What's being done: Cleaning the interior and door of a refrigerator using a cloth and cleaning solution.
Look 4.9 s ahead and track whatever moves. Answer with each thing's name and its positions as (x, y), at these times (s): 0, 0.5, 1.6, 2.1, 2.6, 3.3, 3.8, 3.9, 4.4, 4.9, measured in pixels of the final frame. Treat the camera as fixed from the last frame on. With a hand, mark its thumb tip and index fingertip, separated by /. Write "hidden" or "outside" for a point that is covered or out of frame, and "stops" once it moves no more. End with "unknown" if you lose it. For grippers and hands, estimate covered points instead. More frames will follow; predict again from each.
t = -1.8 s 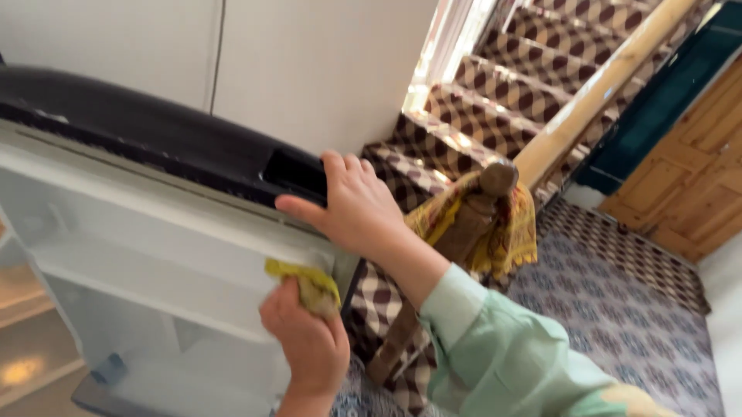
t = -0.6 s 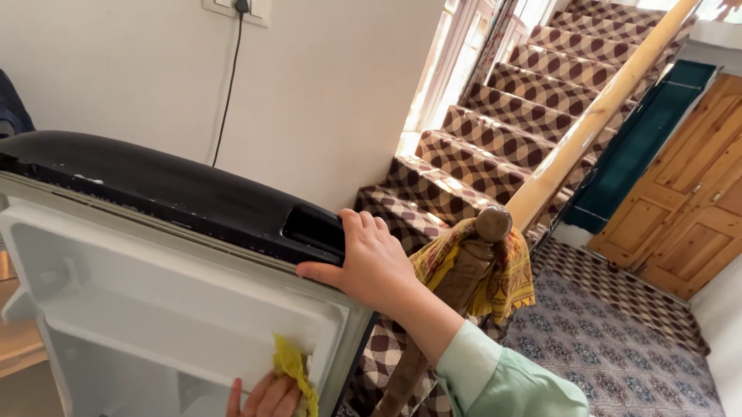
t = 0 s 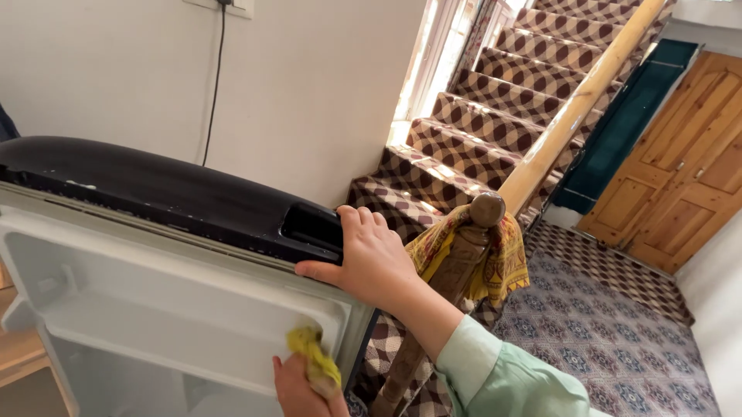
yellow cleaning cloth: (314, 357) hidden (277, 411) (259, 409) outside (243, 404) (219, 358) (226, 356) (217, 373) (214, 382)
black refrigerator door with white lining: (185, 324) (181, 341) (153, 384) (159, 397) (159, 397) (189, 368) (197, 340) (196, 337) (181, 348) (160, 352)
right hand: (298, 270)/(344, 213) (294, 286)/(338, 227) (268, 281)/(304, 227) (241, 351)/(226, 317) outside/(241, 401) (254, 387)/(285, 366) (203, 367)/(229, 342) (215, 359)/(229, 339) (206, 377)/(237, 347) (207, 372)/(231, 366)

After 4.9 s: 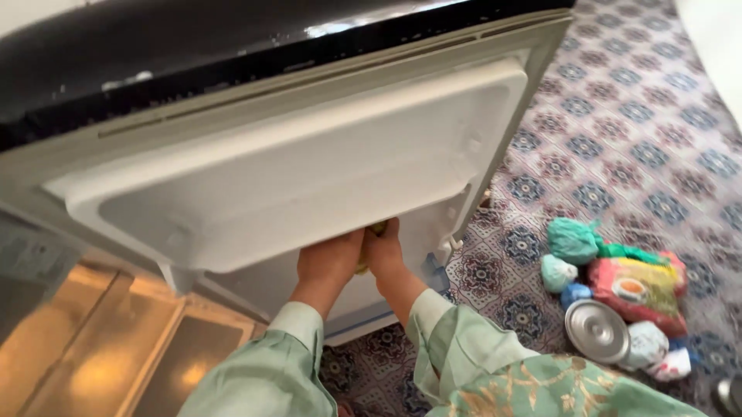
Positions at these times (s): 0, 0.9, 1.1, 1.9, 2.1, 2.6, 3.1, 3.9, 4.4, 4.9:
yellow cleaning cloth: (373, 235) (395, 243) (409, 237) (364, 260) (369, 282) (362, 252) (345, 240) (338, 247) (350, 260) (346, 318)
black refrigerator door with white lining: (330, 226) (310, 244) (309, 239) (307, 234) (311, 234) (332, 227) (315, 219) (312, 202) (322, 219) (341, 198)
left hand: (359, 225)/(340, 218) (352, 241)/(337, 235) (346, 244)/(331, 247) (329, 282)/(334, 253) (311, 288)/(322, 269) (296, 350)/(290, 330) (301, 340)/(289, 319) (244, 319)/(220, 331) (268, 314)/(267, 327) (288, 338)/(279, 341)
right hand: (364, 230)/(375, 217) (408, 218)/(433, 198) (411, 250)/(414, 224) (368, 268)/(376, 242) (376, 287)/(382, 256) (349, 261)/(367, 225) (331, 246)/(350, 215) (333, 260)/(353, 223) (349, 265)/(356, 235) (345, 308)/(338, 284)

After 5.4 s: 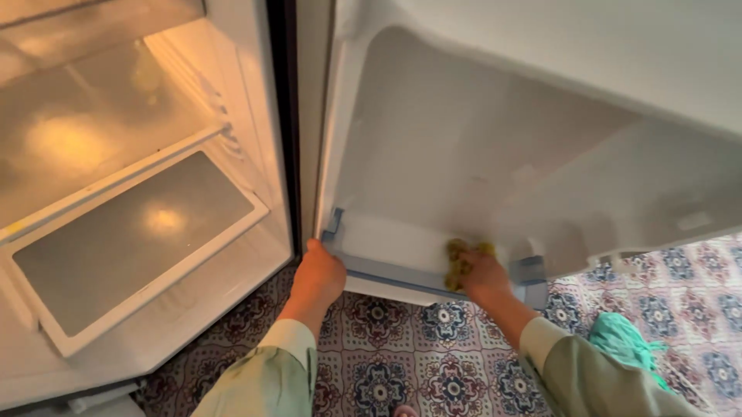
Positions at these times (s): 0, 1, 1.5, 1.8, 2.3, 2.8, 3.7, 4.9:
yellow cleaning cloth: (463, 262) (507, 258) (380, 242) (364, 243) (436, 270) (403, 236) (501, 254) hidden
black refrigerator door with white lining: (510, 116) (497, 136) (503, 143) (495, 147) (498, 152) (499, 147) (481, 155) hidden
left hand: (329, 254)/(319, 251) (338, 238)/(310, 256) (338, 226)/(312, 258) (339, 228)/(315, 256) (336, 227)/(316, 253) (341, 221)/(323, 245) (417, 259)/(396, 238) unknown
right hand: (454, 274)/(456, 252) (464, 262)/(478, 253) (350, 271)/(344, 253) (349, 270)/(342, 247) (433, 301)/(428, 280) (356, 263)/(355, 244) (462, 271)/(476, 251) unknown

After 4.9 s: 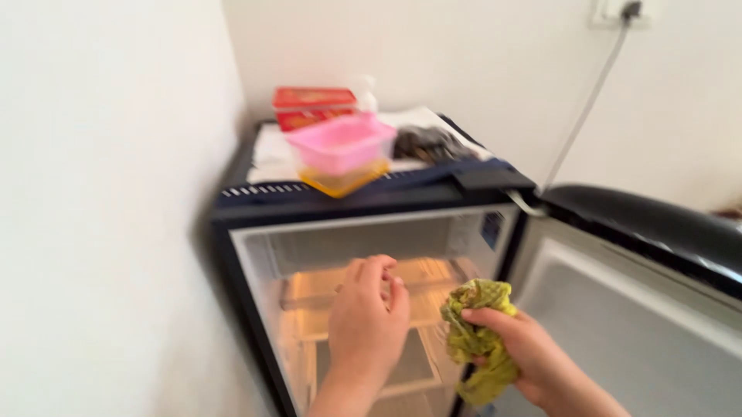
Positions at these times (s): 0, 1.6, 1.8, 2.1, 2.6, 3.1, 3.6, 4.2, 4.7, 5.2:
yellow cleaning cloth: (480, 336) hidden (326, 154) (300, 167) (283, 136) (273, 137) (282, 144) (291, 141) (295, 148) (297, 127)
left hand: (396, 285)/(395, 269) (289, 165)/(274, 134) (283, 160)/(254, 125) (299, 167)/(256, 126) (302, 167)/(252, 122) (293, 166)/(246, 123) (293, 162)/(247, 122) (297, 161)/(249, 119) (292, 155)/(244, 116) (292, 157)/(240, 117)

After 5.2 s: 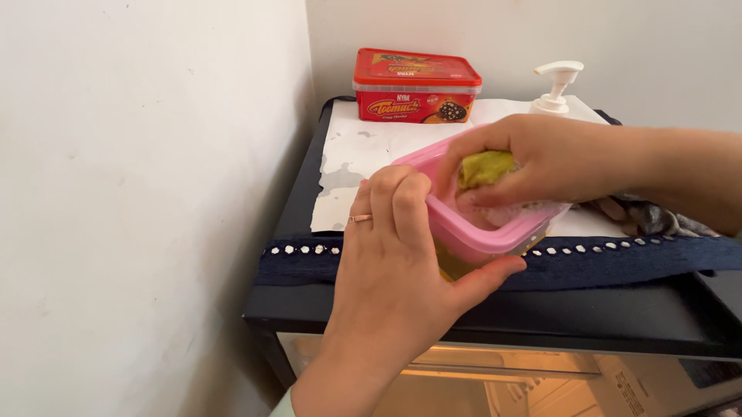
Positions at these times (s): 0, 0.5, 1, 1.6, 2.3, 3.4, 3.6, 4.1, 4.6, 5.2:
yellow cleaning cloth: (487, 171) (500, 193) (506, 169) (547, 132) (507, 154) (510, 168) (501, 171) (514, 207) (527, 194) (638, 138)
left hand: (518, 259)/(430, 180) (520, 258)/(430, 168) (527, 266)/(437, 172) (534, 278)/(449, 180) (510, 281)/(419, 185) (502, 281)/(398, 188) (513, 282)/(406, 189) (522, 318)/(437, 212) (536, 322)/(442, 218) (563, 296)/(471, 194)
right hand: (476, 204)/(460, 190) (506, 205)/(465, 200) (504, 195)/(476, 192) (524, 130)/(490, 127) (467, 173)/(464, 171) (466, 156)/(456, 171) (533, 182)/(450, 133) (506, 235)/(459, 189) (487, 205)/(480, 209) (624, 185)/(595, 80)

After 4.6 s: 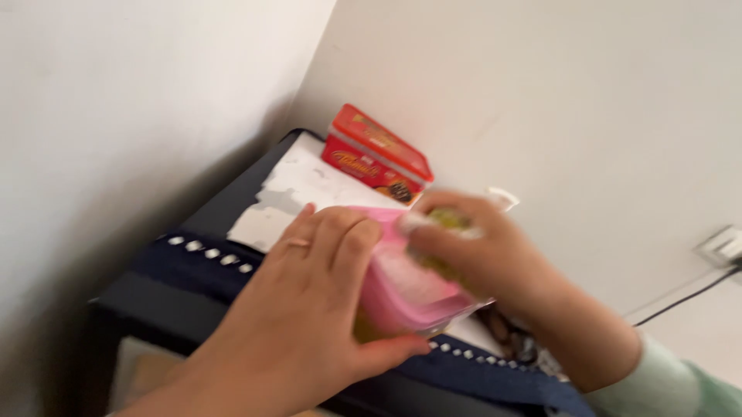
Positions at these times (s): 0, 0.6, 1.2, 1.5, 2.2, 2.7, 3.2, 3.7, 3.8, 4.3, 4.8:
yellow cleaning cloth: (448, 235) (541, 220) outside outside outside outside outside outside outside outside outside
left hand: (421, 340)/(382, 227) (450, 324)/(418, 214) outside outside outside outside outside outside outside outside outside
right hand: (414, 233)/(406, 234) (522, 250)/(529, 168) outside outside outside outside outside outside outside outside outside

